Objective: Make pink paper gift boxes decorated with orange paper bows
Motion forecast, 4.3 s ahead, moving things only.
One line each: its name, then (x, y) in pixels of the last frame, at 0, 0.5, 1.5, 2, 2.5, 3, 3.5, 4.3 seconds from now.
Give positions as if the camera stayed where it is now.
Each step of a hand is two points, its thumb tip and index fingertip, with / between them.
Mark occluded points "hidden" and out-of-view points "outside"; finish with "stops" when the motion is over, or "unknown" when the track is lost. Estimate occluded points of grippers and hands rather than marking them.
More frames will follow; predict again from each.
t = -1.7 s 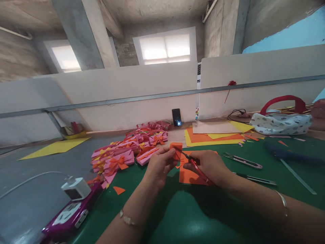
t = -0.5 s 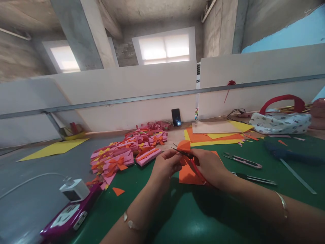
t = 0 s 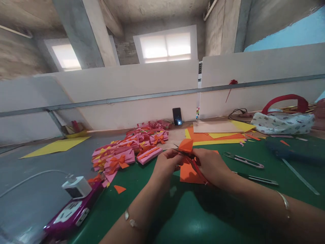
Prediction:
orange paper bow cutout: (185, 149) (184, 149) (183, 149) (180, 148) (185, 152) (185, 154) (174, 147) (184, 153)
red-handled scissors: (193, 161) (194, 160) (193, 160) (198, 160) (202, 149) (201, 149) (205, 146) (208, 140)
left hand: (186, 155)/(186, 155) (183, 159)/(184, 157) (184, 160)/(185, 158) (181, 154)/(179, 153) (186, 157)/(185, 158) (183, 156)/(182, 158) (176, 151)/(172, 154) (182, 156)/(180, 157)
right hand: (194, 161)/(191, 160) (196, 159)/(190, 161) (197, 159)/(191, 161) (200, 159)/(193, 159) (188, 154)/(189, 146) (190, 154)/(189, 146) (193, 151)/(193, 145) (196, 141)/(196, 139)

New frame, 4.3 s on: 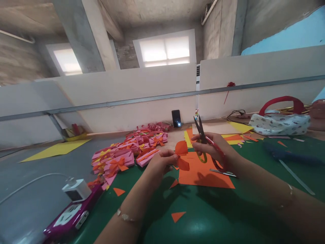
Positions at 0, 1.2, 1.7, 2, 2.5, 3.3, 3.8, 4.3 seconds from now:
orange paper bow cutout: (182, 155) (186, 160) (179, 152) (181, 153) (175, 150) (174, 148) stops
red-handled scissors: (205, 142) (202, 145) (199, 150) (198, 154) (199, 152) (197, 163) stops
left hand: (180, 157)/(178, 159) (183, 157)/(185, 149) (182, 155)/(182, 158) (183, 159)/(183, 161) (180, 157)/(178, 159) stops
right hand: (193, 143)/(194, 141) (192, 152)/(190, 146) (188, 153)/(188, 152) (188, 160)/(185, 152) (185, 158)/(187, 152) (185, 173)/(198, 171) (183, 170)/(198, 171) (183, 171)/(194, 169)

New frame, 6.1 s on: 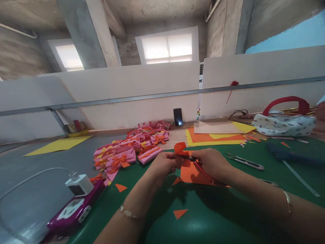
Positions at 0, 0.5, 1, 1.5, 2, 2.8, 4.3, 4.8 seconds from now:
orange paper bow cutout: (180, 150) (180, 149) (178, 147) (183, 149) (187, 153) (181, 152) hidden hidden
red-handled scissors: (196, 162) (197, 162) (199, 159) (203, 148) (206, 148) (206, 147) (200, 150) (258, 163)
left hand: (186, 161)/(186, 162) (186, 161)/(186, 163) (185, 158)/(184, 157) (189, 158)/(187, 161) (192, 166)/(192, 161) (184, 153)/(180, 158) unknown
right hand: (201, 162)/(193, 165) (201, 160)/(195, 164) (199, 159)/(194, 162) (188, 158)/(187, 144) (191, 156)/(188, 148) (193, 153)/(190, 145) (195, 159)/(192, 151) (265, 163)/(253, 152)

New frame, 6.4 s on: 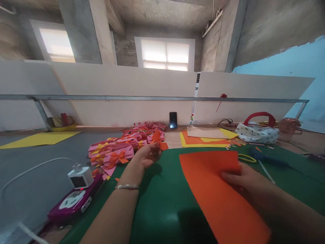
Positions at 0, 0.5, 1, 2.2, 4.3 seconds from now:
orange paper bow cutout: (159, 140) (162, 141) (170, 149) (192, 158) (186, 168)
orange paper sheet: (221, 190) (229, 159) hidden (228, 165) (228, 165)
left hand: (159, 146)/(158, 143) (161, 147)/(160, 145) (171, 151)/(168, 151) (187, 148)/(190, 156) unknown
right hand: (216, 179)/(208, 179) (230, 154)/(231, 159) unknown

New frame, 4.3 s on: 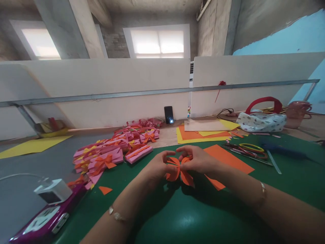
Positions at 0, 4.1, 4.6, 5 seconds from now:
orange paper bow cutout: (179, 169) (164, 190) stops

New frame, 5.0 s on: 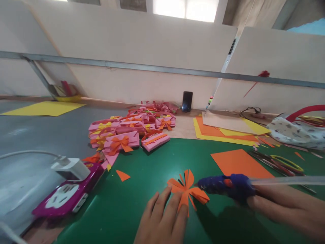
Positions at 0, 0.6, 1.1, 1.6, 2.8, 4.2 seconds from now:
blue hot glue gun: hidden (214, 185) (214, 186) (219, 180) (218, 182) (220, 186)
left hand: (182, 224)/(185, 207) (183, 227)/(186, 206) (181, 228)/(185, 207) (181, 222)/(186, 207) (181, 223)/(186, 208) (176, 217)/(185, 207)

